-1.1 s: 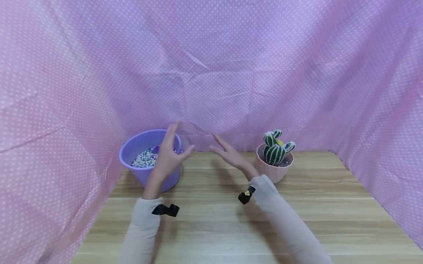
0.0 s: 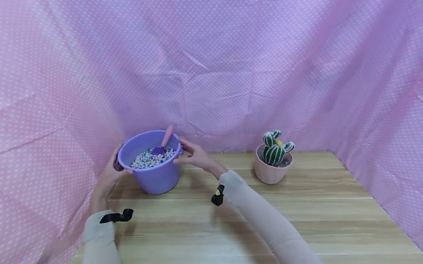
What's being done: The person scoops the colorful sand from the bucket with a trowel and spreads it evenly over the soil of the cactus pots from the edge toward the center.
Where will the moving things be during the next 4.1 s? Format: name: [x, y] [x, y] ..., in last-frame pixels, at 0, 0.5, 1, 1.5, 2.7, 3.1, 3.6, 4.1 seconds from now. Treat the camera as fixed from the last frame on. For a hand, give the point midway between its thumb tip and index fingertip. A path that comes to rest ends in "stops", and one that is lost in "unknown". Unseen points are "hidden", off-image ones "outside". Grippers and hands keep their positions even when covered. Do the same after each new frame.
purple plastic bucket of colorful sand: [152, 164] [157, 163] [177, 162] [198, 162] stops
purple trowel with pink handle: [163, 144] [168, 144] [188, 144] [207, 144] [208, 142] [209, 143] [208, 142] [205, 142]
left hand: [124, 157] [129, 156] [151, 154] [173, 152] [178, 144] stops
right hand: [173, 150] [175, 153] [197, 153] [218, 155] [212, 128] [214, 127] [211, 128] [202, 132]

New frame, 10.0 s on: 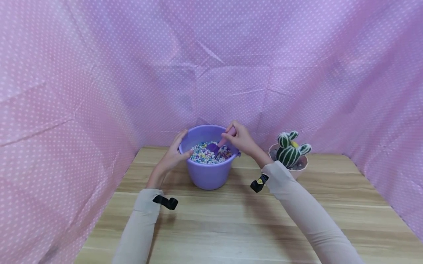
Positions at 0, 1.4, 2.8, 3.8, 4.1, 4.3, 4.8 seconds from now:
purple trowel with pink handle: [221, 143] [224, 142] [225, 141] [225, 140] [225, 140] [227, 140] [230, 137]
right hand: [223, 135] [227, 132] [231, 131] [233, 131] [234, 131] [234, 131] [238, 130]

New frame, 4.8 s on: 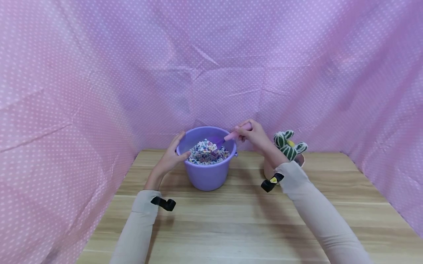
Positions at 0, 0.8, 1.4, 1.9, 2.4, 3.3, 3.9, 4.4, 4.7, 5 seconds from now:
purple trowel with pink handle: [227, 138] [243, 133] [274, 132] [309, 139] [325, 147] [330, 156] [324, 155] [322, 154] stops
left hand: [185, 143] [185, 143] [185, 143] [186, 142] [224, 138] [278, 154] unknown
right hand: [233, 130] [255, 121] [291, 119] [329, 128] [346, 138] [349, 147] [339, 146] [336, 144] stops

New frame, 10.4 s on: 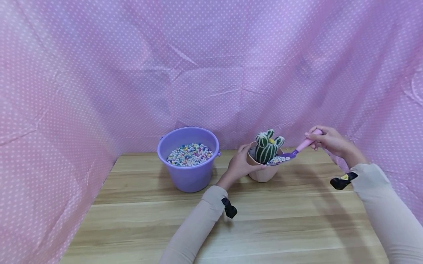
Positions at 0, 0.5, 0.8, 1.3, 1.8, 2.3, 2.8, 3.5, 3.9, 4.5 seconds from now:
left hand: [260, 155] [259, 155] [259, 154] [257, 154] [254, 155] [252, 156] [251, 152] stops

